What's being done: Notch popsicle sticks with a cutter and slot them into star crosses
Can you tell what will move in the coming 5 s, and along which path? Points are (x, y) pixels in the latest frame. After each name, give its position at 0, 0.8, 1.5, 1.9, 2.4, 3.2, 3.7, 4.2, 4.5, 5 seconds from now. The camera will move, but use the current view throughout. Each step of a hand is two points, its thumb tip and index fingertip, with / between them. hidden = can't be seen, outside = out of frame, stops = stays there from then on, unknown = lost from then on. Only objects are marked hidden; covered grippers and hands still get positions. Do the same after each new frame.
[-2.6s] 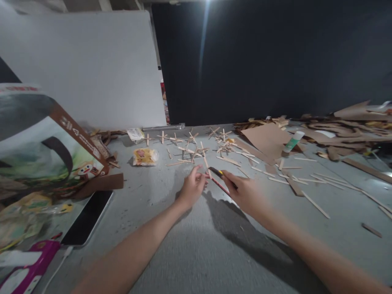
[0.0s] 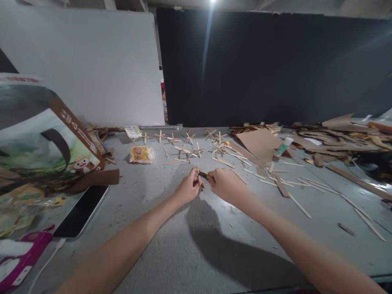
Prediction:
yellow and black utility knife: (207, 176) (203, 178) (204, 178) (206, 178) (210, 178) (207, 181) (210, 182) (220, 167) (213, 162) (213, 168)
red pencil: (203, 186) hidden hidden hidden hidden hidden hidden (217, 188) (215, 187) (218, 190)
wooden popsicle stick: (198, 172) (195, 170) (195, 170) (197, 170) (199, 169) (199, 169) (198, 174) (197, 168) (195, 165) (200, 169)
left hand: (205, 181)/(201, 176) (204, 180)/(199, 175) (202, 180)/(199, 174) (203, 179)/(201, 173) (201, 177)/(203, 172) (206, 178)/(199, 161) (201, 177)/(197, 165) (205, 172)/(198, 171) (203, 168)/(196, 169) (204, 171)/(198, 178)
right hand: (213, 180)/(212, 188) (207, 185)/(205, 183) (208, 185)/(205, 183) (210, 185)/(207, 182) (212, 182)/(210, 189) (213, 194)/(210, 188) (222, 202)/(213, 185) (219, 171)/(217, 168) (209, 164)/(210, 168) (203, 168)/(200, 173)

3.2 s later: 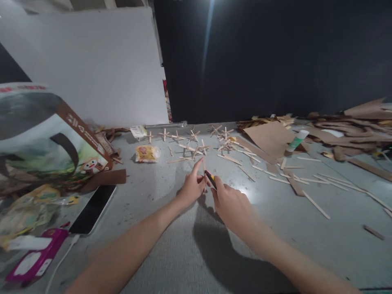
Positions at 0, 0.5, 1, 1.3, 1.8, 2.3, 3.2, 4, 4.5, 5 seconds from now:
yellow and black utility knife: (212, 179) (214, 180) (225, 165) (218, 159) (218, 166) (219, 165) (219, 165) (221, 168) (216, 172) (216, 173)
red pencil: hidden hidden (222, 186) (221, 185) (224, 188) (224, 187) (225, 188) (227, 188) (219, 178) (212, 169)
wooden popsicle stick: (203, 167) (203, 172) (201, 166) (199, 163) (204, 167) (208, 168) (208, 171) (214, 178) (214, 183) (215, 182)
left hand: (211, 176)/(203, 159) (205, 175)/(202, 162) (210, 170)/(203, 169) (207, 167)/(200, 167) (208, 169)/(202, 176) (209, 170)/(204, 178) (208, 174)/(207, 185) (205, 178)/(213, 175) (206, 179)/(213, 182) (208, 181)/(213, 183)
right hand: (218, 192)/(215, 186) (228, 202)/(218, 183) (224, 169)/(222, 166) (214, 161)/(215, 165) (207, 166)/(205, 171) (208, 166)/(212, 174) (208, 166)/(210, 175) (212, 174)/(213, 179) (208, 181)/(216, 184) (208, 181)/(220, 183)

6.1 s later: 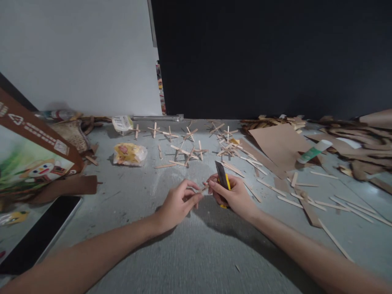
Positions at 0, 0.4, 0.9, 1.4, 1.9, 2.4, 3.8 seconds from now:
yellow and black utility knife: (223, 180) (221, 186) (212, 211) (212, 211) (214, 206) (214, 207) (218, 204)
red pencil: (207, 185) (209, 187) (227, 199) (226, 198) (235, 206) (236, 206) (216, 191)
wooden popsicle stick: (203, 189) (199, 184) (194, 181) (194, 181) (199, 181) (200, 184) (204, 207)
left hand: (204, 194)/(198, 192) (195, 191)/(199, 191) (193, 190)/(195, 183) (193, 191)/(195, 183) (192, 187)/(195, 184) (194, 192)/(196, 197) (207, 217)/(207, 202)
right hand: (209, 181)/(209, 186) (215, 177)/(212, 177) (203, 195)/(200, 208) (201, 198)/(201, 209) (207, 193)/(202, 203) (208, 195)/(203, 203) (218, 206)/(224, 204)

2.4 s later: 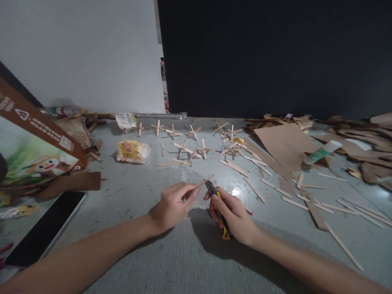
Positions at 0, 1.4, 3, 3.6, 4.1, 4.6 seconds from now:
yellow and black utility knife: (217, 207) (221, 203) hidden (225, 194) (232, 198) (225, 206)
red pencil: (240, 206) (219, 190) hidden (219, 192) stops
wooden popsicle stick: (203, 183) (206, 205) (207, 205) (201, 199) (207, 200) (205, 198)
left hand: (197, 190)/(199, 195) (210, 215)/(210, 201) (214, 219)/(210, 201) (203, 194)/(201, 186) (197, 202)/(199, 211) (197, 197)/(196, 202)
right hand: (212, 194)/(206, 202) (221, 205)/(227, 203) unknown

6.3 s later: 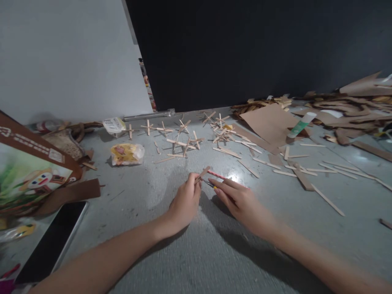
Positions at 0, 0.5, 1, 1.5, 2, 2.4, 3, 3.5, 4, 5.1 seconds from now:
yellow and black utility knife: (216, 188) (216, 188) (216, 186) (218, 187) (222, 187) (222, 188) (221, 186) (219, 190) (213, 190) (230, 180)
wooden popsicle stick: (202, 174) (203, 173) (204, 173) (205, 174) (205, 174) (205, 174) (205, 176) (206, 184) (205, 194) (200, 199)
left hand: (199, 183)/(201, 184) (200, 183)/(202, 185) (200, 184)/(205, 187) (203, 181)/(205, 191) (203, 179)/(205, 192) (203, 181)/(206, 193) (203, 180)/(209, 181) (201, 185)/(203, 180) (201, 188)/(206, 185) (194, 191)/(196, 191)
right hand: (217, 190)/(206, 182) (218, 190)/(206, 182) (218, 189)/(205, 182) (219, 190)/(206, 180) (223, 189)/(210, 181) (224, 191)/(214, 190) (222, 189)/(214, 189) (219, 190)/(219, 200) (220, 192)/(224, 201) (220, 189)/(214, 190)

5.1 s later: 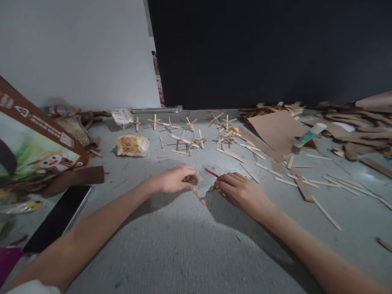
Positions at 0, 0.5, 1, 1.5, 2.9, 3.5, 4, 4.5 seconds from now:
yellow and black utility knife: (230, 181) (214, 177) (215, 177) (214, 178) (219, 175) (220, 175) (218, 167) (214, 169)
left hand: (194, 188)/(196, 188) (192, 190)/(191, 192) (191, 188)/(192, 193) (192, 187)/(193, 194) (195, 191)/(193, 192) (194, 190)/(193, 192) (192, 189)/(191, 192) (188, 194)/(189, 193)
right hand: (219, 189)/(213, 189) (209, 183)/(201, 185) (210, 184)/(203, 186) (209, 184)/(202, 187) (211, 184)/(204, 187) (208, 187)/(205, 190) (198, 191)/(201, 193) (193, 193)/(191, 194)

